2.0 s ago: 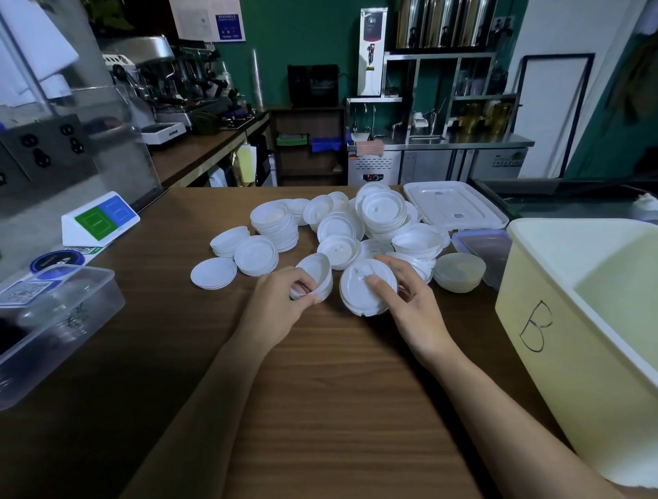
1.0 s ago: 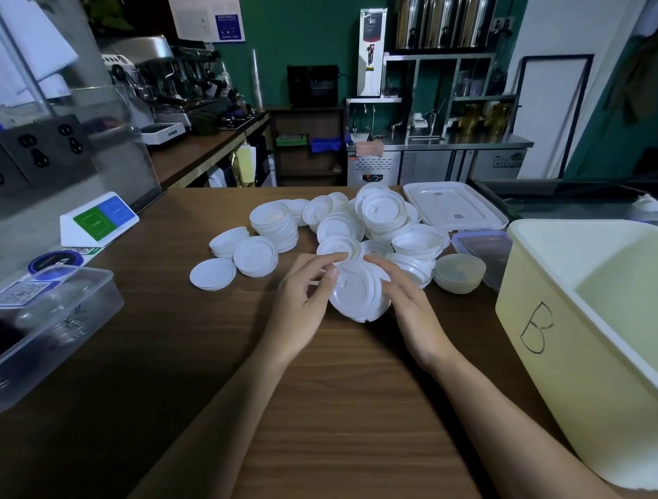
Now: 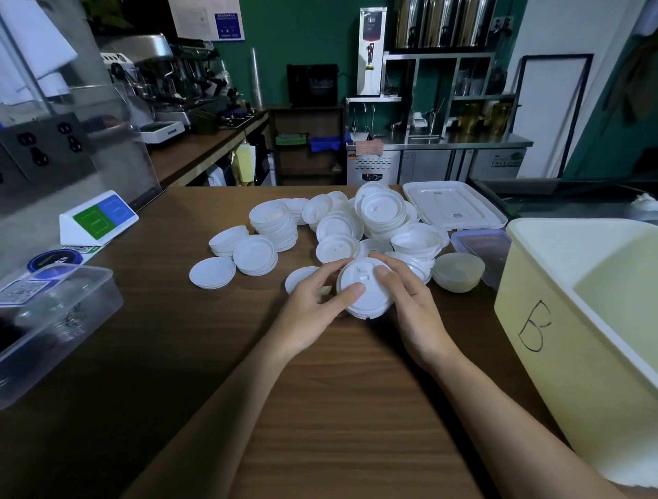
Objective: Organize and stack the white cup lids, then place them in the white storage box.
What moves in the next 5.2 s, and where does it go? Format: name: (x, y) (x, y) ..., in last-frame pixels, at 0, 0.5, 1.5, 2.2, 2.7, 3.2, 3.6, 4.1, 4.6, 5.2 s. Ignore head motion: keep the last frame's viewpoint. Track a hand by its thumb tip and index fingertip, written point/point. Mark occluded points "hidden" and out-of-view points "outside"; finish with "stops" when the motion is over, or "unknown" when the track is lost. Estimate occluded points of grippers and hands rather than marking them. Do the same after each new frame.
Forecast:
white cup lid: (303, 280) (303, 280) (315, 283) (323, 276) (319, 258) (362, 290) hidden hidden hidden hidden
white cup lid: hidden hidden hidden hidden (321, 291) (321, 291) (321, 291) (321, 291) (320, 290) (311, 280)
left hand: (361, 284)/(358, 258) (353, 281)/(347, 258) (310, 302)/(312, 296) (321, 295)/(315, 280) (298, 256)/(302, 245) (342, 280)/(343, 263) (349, 278)/(354, 261) (358, 288)/(355, 256) (315, 302)/(319, 292) (311, 293)/(319, 260)
right hand: (379, 268)/(367, 257) (361, 286)/(363, 257) (379, 267)/(371, 257) (378, 268)/(372, 258) (377, 268)/(371, 255) (377, 267)/(359, 261) (367, 279)/(359, 265) (374, 271)/(365, 257) (372, 275)/(375, 253) (364, 286)/(368, 264)

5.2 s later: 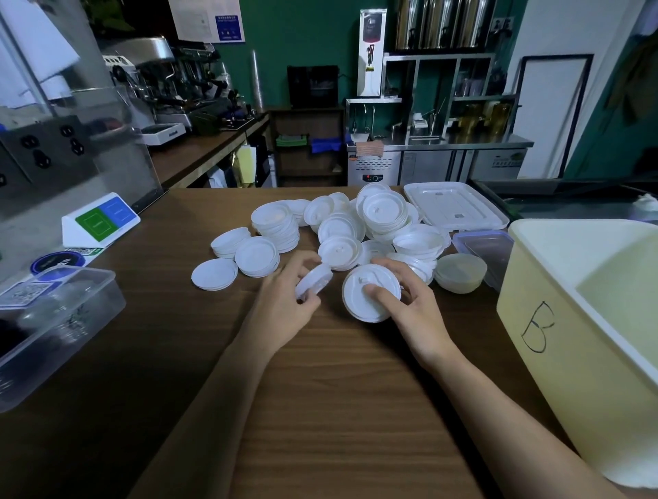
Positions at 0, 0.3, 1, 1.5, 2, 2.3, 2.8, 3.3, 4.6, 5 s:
white cup lid: (314, 282) (320, 265) (362, 286) hidden hidden hidden hidden hidden hidden hidden
short stack of white cup lids: (257, 256) (257, 256) (257, 256) (257, 256) (257, 256) (257, 256) (257, 256) (287, 270) (306, 280) (311, 282)
white cup lid: hidden hidden hidden hidden hidden hidden hidden hidden (306, 276) (312, 264)
left hand: (313, 294)/(322, 262) (304, 277)/(308, 244) (349, 287)/(343, 270) (360, 293)/(343, 274) (362, 288)/(355, 263) (356, 287)/(348, 263) (267, 282)/(268, 261) (290, 289)/(292, 279) (311, 296)/(310, 291) (326, 282)/(312, 276)
right hand: (367, 287)/(370, 265) (365, 286)/(377, 264) (390, 262)/(376, 260) (369, 275)/(370, 263) (376, 273)/(368, 264) (365, 280)/(363, 263) stops

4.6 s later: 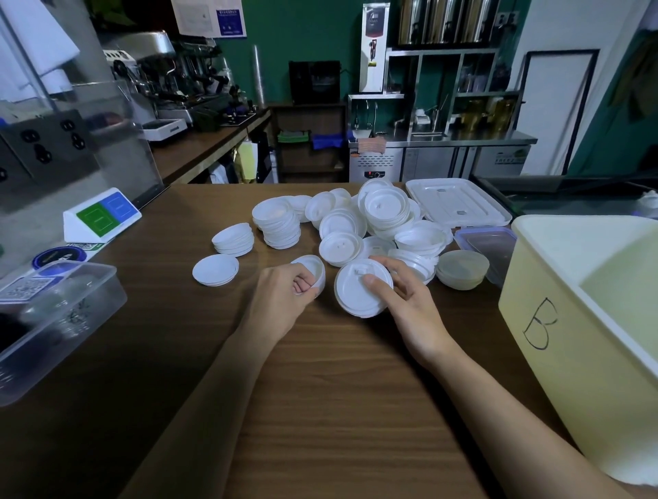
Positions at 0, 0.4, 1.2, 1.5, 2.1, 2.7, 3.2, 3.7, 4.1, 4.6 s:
stack of white cup lids: (363, 288) (364, 287) (368, 286) (366, 284) (368, 286) (365, 289) (365, 291) (572, 194) outside (618, 278)
white cup lid: (307, 272) (313, 259) (359, 278) (365, 282) hidden hidden hidden hidden hidden hidden
left hand: (312, 292)/(311, 287) (327, 278)/(313, 271) (349, 277)/(333, 272) (356, 282)/(333, 284) (366, 285)/(355, 259) (380, 317)/(366, 264) (367, 293)/(359, 259) (556, 202)/(518, 149) outside (619, 296)/(612, 241)
right hand: (366, 277)/(367, 260) (365, 277)/(367, 260) (382, 260)/(369, 251) (375, 266)/(366, 253) (382, 270)/(369, 257) (380, 277)/(365, 266) (378, 272)/(363, 261) (594, 141)/(538, 138) outside (614, 239)/(582, 253)

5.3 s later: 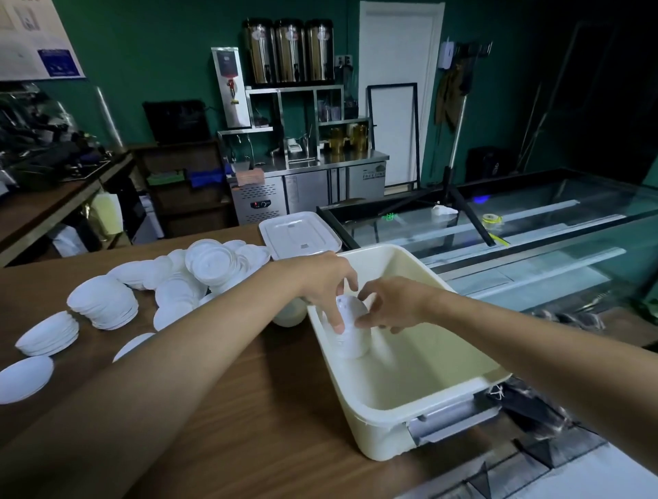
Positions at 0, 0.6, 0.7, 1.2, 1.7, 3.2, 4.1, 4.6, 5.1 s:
short stack of white cup lids: (135, 347) (135, 347) (135, 347) (135, 347) hidden (145, 350) (202, 357) stops
white cup lid: hidden hidden hidden hidden hidden hidden (144, 356) (133, 353) (167, 359)
left hand: (345, 329)/(357, 289) (344, 330)/(345, 300) (342, 329)/(342, 300) (340, 332)/(336, 303) (338, 297)/(341, 269) (147, 370)/(149, 353) (149, 375)/(150, 370) (145, 367)/(131, 366) (147, 360)/(151, 337)
right hand: (355, 321)/(358, 297) (349, 310)/(358, 290) (345, 314)/(353, 291) (350, 331)/(351, 300) (347, 309)/(351, 280) (178, 363)/(171, 327) (197, 350)/(192, 321) (192, 350)/(197, 331) (201, 341)/(185, 333)

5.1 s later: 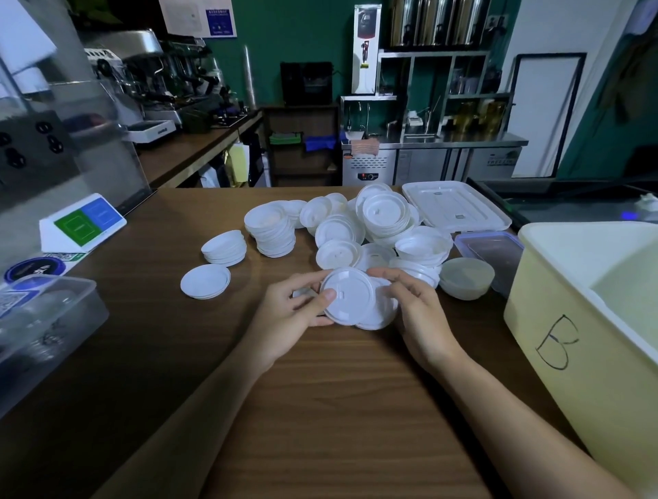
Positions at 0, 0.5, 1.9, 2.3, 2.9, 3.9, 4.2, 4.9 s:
short stack of white cup lids: (374, 303) (352, 319) (367, 303) (368, 297) (357, 297) (354, 304) (355, 303) (360, 298)
white cup lid: (347, 296) (352, 316) hidden hidden hidden hidden hidden hidden
white cup lid: (306, 297) (306, 297) (318, 285) (332, 283) (356, 297) hidden hidden hidden
white cup lid: (206, 281) (206, 281) (206, 281) (206, 281) (206, 281) (201, 282) (228, 277) (313, 288)
left hand: (331, 292)/(333, 270) (345, 303)/(340, 279) (312, 303)/(314, 298) (322, 294)/(325, 270) (341, 306)/(344, 278) (240, 284)/(236, 267) (235, 297)/(252, 296) (301, 291)/(314, 274)
right hand: (382, 288)/(366, 275) (361, 293)/(342, 287) (373, 296)/(369, 275) (370, 287)/(369, 269) (365, 287)/(361, 268) (359, 293)/(357, 276) (361, 292)/(358, 275) (366, 297)/(364, 272)

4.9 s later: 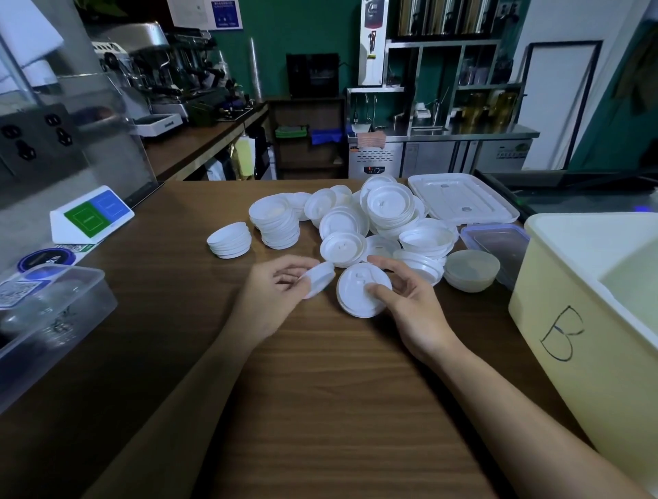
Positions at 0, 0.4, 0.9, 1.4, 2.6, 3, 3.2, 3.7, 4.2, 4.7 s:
white cup lid: (317, 279) (328, 282) (346, 294) (358, 290) hidden hidden hidden hidden hidden hidden
short stack of white cup lids: (228, 240) (228, 240) (228, 240) (228, 240) (259, 257) (316, 283) (311, 280) stops
white cup lid: hidden hidden hidden hidden hidden (310, 263) (309, 253) (353, 286) (358, 293) hidden
left hand: (304, 281)/(317, 265) (302, 271)/(317, 257) (331, 282)/(329, 278) (346, 291)/(329, 288) (261, 265)/(264, 255) (317, 285)/(310, 270) (315, 268)/(305, 254) (336, 281)/(334, 250) (341, 285)/(344, 265) (328, 275)/(327, 259)
right hand: (370, 288)/(368, 263) (369, 283)/(365, 260) (362, 281)/(363, 263) (362, 283)/(364, 263) (362, 282)/(362, 266) (367, 288)/(366, 265) (367, 287)/(369, 263) (378, 263)/(356, 264) (370, 274)/(355, 266) (373, 272)/(361, 261)

